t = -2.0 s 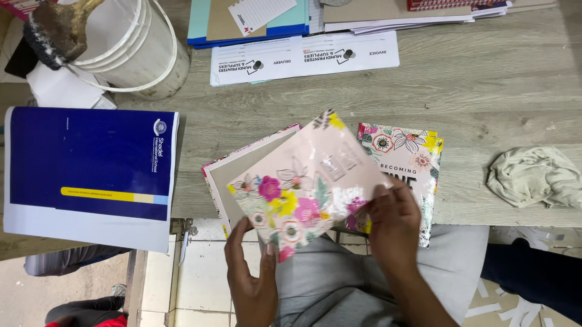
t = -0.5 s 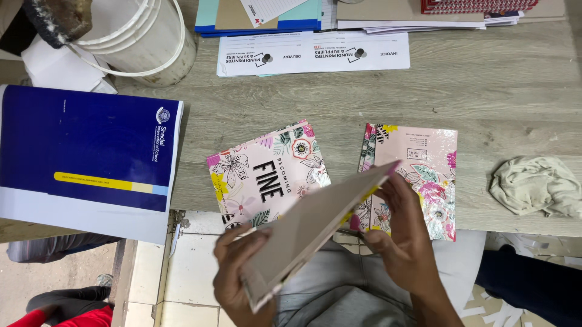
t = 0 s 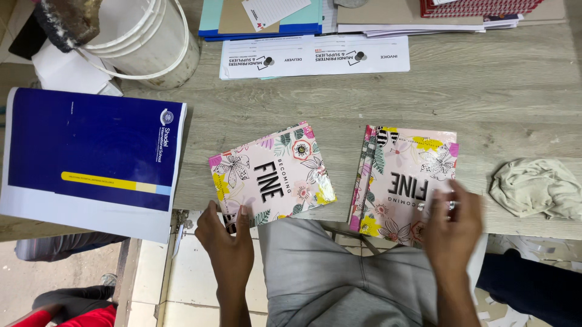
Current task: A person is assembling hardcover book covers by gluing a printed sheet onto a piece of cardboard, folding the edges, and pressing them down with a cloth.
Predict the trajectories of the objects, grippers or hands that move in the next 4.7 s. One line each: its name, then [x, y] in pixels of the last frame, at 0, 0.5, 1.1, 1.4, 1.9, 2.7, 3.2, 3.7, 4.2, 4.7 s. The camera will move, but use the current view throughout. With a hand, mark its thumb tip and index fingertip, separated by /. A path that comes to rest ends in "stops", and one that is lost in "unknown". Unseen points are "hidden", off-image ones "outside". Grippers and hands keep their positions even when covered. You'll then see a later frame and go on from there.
floral 'Becoming Fine' front cover: [272, 179] [319, 189] [411, 191] [411, 191] [411, 191] hidden hidden hidden hidden hidden
floral back cover: hidden [257, 166] [272, 174] [273, 177] [332, 202] [413, 200] hidden hidden hidden hidden
floral 'Becoming Fine' front cover: hidden hidden hidden hidden [272, 175] [271, 174] [410, 194] [393, 187] stops
floral back cover: hidden hidden hidden hidden hidden hidden [272, 174] [284, 173] [454, 210] [449, 211]
left hand: [246, 214]/[220, 205] [274, 237]/[258, 228] [263, 226]/[230, 204] [267, 232]/[236, 210] [281, 249]/[283, 242] [261, 229]/[232, 206] [260, 228]/[225, 199] [272, 231]/[244, 204] [268, 237]/[237, 206] [419, 265]/[430, 217]
right hand: [429, 200]/[439, 188] [384, 200]/[382, 196] [337, 203]/[344, 185] [332, 205]/[338, 189] [391, 217]/[402, 182] [337, 178]/[338, 173] [475, 166]/[475, 158] [337, 194]/[340, 183] [551, 171]/[552, 164] [474, 152]/[468, 145]

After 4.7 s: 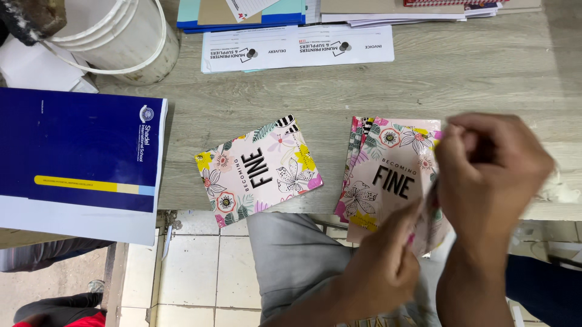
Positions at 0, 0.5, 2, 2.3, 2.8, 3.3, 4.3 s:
floral back cover: [432, 195] [410, 184] hidden hidden hidden hidden hidden
floral 'Becoming Fine' front cover: [259, 171] [257, 167] [388, 163] [388, 163] [388, 163] [388, 163] hidden
floral back cover: hidden hidden [257, 165] [256, 167] [308, 142] [338, 147] [409, 160]
floral 'Becoming Fine' front cover: hidden hidden hidden hidden [228, 182] [228, 182] [310, 175]
left hand: [405, 250]/[414, 202] [233, 218]/[217, 203] [79, 322]/[80, 296] [62, 288]/[63, 264] [59, 238]/[59, 218] unknown
right hand: [452, 135]/[447, 128] [314, 188]/[318, 179] [311, 167]/[313, 153] [314, 174]/[312, 160] [391, 154]/[389, 140] unknown

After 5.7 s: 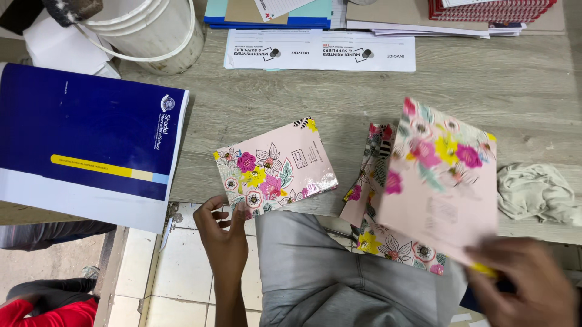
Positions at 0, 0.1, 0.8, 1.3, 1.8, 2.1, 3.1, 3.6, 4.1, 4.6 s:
floral back cover: [439, 182] [418, 197] [418, 197] hidden hidden hidden hidden hidden hidden hidden
floral back cover: [276, 167] [276, 167] [370, 180] [428, 188] [428, 188] hidden hidden hidden hidden hidden
floral 'Becoming Fine' front cover: hidden hidden [268, 165] [287, 164] [461, 168] [413, 190] [363, 213] hidden hidden hidden
floral 'Becoming Fine' front cover: hidden hidden hidden hidden hidden hidden [285, 164] [294, 153] [313, 147] [420, 184]
floral back cover: hidden hidden hidden hidden hidden hidden hidden hidden [255, 182] [294, 164]
left hand: [242, 210]/[229, 205] [248, 212]/[231, 200] [283, 238]/[259, 206] [283, 222]/[255, 198] [273, 223]/[242, 199] [270, 222]/[241, 200] [267, 223]/[234, 203] [272, 226]/[253, 203] [273, 226]/[248, 203] [272, 222]/[265, 198]
right hand: [467, 274]/[471, 258] [414, 289]/[412, 263] [446, 177]/[452, 161] [336, 184]/[350, 187] [523, 235]/[531, 227] [390, 261]/[389, 254] [396, 174]/[395, 161] [349, 167]/[351, 149] [383, 170]/[395, 161] [384, 275]/[382, 263]

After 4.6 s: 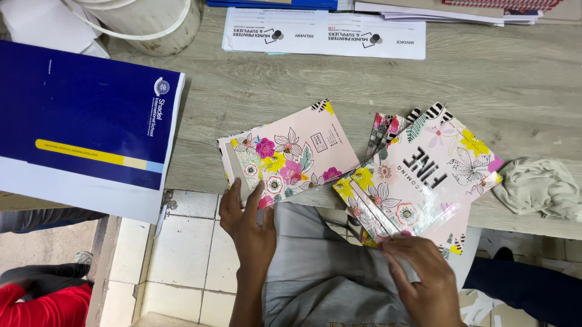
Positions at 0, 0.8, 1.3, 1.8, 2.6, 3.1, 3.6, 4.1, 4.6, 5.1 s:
floral 'Becoming Fine' front cover: [423, 174] [389, 224] hidden hidden hidden hidden hidden hidden hidden hidden
floral back cover: [293, 154] [430, 163] [430, 167] [430, 167] [430, 167] [430, 167] [430, 167] hidden hidden hidden
floral 'Becoming Fine' front cover: [232, 163] [232, 163] [275, 156] [282, 158] [273, 159] [293, 203] [298, 202] [439, 180] stops
floral back cover: hidden hidden hidden hidden hidden [272, 142] [272, 142] [277, 158] [263, 176] [264, 170]
left hand: [270, 213]/[263, 189] [258, 219]/[234, 200] [252, 211]/[234, 194] [249, 215]/[237, 200] [258, 219]/[244, 199] [250, 214]/[232, 196] [218, 237]/[225, 218] [245, 205]/[231, 203] [224, 224]/[217, 227] [275, 253]/[254, 225]
right hand: [385, 267]/[383, 255] [450, 198]/[437, 235] [298, 174]/[319, 149] [299, 163]/[325, 139] [298, 156]/[314, 132] [329, 195]/[341, 159] [335, 248]/[314, 221] [439, 258]/[424, 250] [348, 257]/[337, 249] [299, 203]/[298, 222]

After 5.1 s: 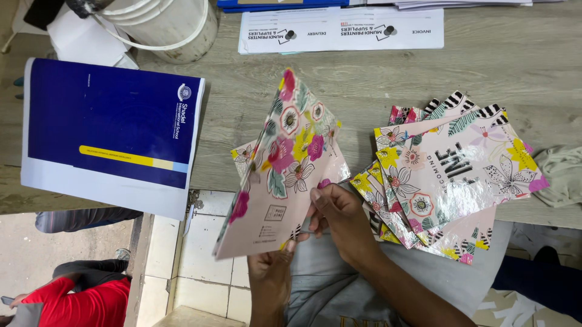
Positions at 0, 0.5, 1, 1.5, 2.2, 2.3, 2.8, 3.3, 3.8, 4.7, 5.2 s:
stack of floral book covers: [446, 177] [446, 177] [446, 177] [446, 177] [446, 177] [446, 177] [443, 234] [516, 194] [538, 150] [563, 131] [561, 127]
floral back cover: [280, 168] [251, 205] [313, 186] [438, 185] hidden hidden hidden hidden hidden hidden hidden
floral 'Becoming Fine' front cover: hidden hidden [263, 196] [271, 186] [447, 181] [442, 184] [435, 249] [491, 226] [522, 181] [524, 173] [521, 173]
left hand: [293, 248]/[272, 221] [309, 251]/[298, 236] [309, 251]/[318, 227] [311, 242]/[325, 258] [372, 205]/[366, 170] [383, 194]/[371, 165] [387, 238]/[371, 222] [434, 209]/[425, 145] [467, 195]/[449, 85] [426, 149]/[443, 98] [492, 182]/[456, 87]
right hand: [315, 199]/[314, 219] [303, 231]/[317, 232] [341, 224]/[356, 231] [461, 256]/[454, 264] [504, 230]/[497, 227] [491, 224]/[489, 221] [452, 272]/[444, 258] [564, 234]/[529, 231] [521, 209]/[559, 128] outside [541, 192]/[558, 155]

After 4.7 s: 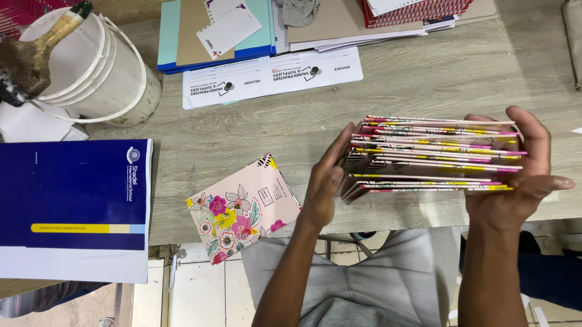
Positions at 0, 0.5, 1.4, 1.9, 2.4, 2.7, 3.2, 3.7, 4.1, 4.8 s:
stack of floral book covers: [435, 156] [436, 151] [421, 182] [409, 187] [376, 175] stops
floral 'Becoming Fine' front cover: [432, 188] [435, 187] [416, 210] [408, 164] [377, 173] [376, 171] [376, 171] hidden hidden hidden
floral back cover: [244, 208] [244, 208] [244, 208] [244, 208] [244, 208] [244, 208] [235, 218] [361, 158] [382, 179] hidden
floral 'Becoming Fine' front cover: hidden hidden hidden hidden hidden hidden hidden [247, 214] [229, 208] [388, 185]
left hand: [342, 182]/[353, 133] [390, 209]/[359, 124] [378, 227]/[347, 137] [381, 239]/[346, 151] [353, 147]/[326, 144] [241, 221]/[213, 221] [207, 275]/[200, 275] [208, 260]/[206, 263] [225, 270]/[239, 271] [333, 256]/[361, 243]
right hand: [568, 187]/[511, 118] [460, 199]/[467, 162] [475, 226]/[482, 143] [453, 220]/[451, 155] [402, 133]/[410, 156] [424, 159]/[426, 155] [292, 258]/[299, 221] [371, 245]/[357, 246] [350, 271]/[329, 271] [415, 267]/[403, 259]

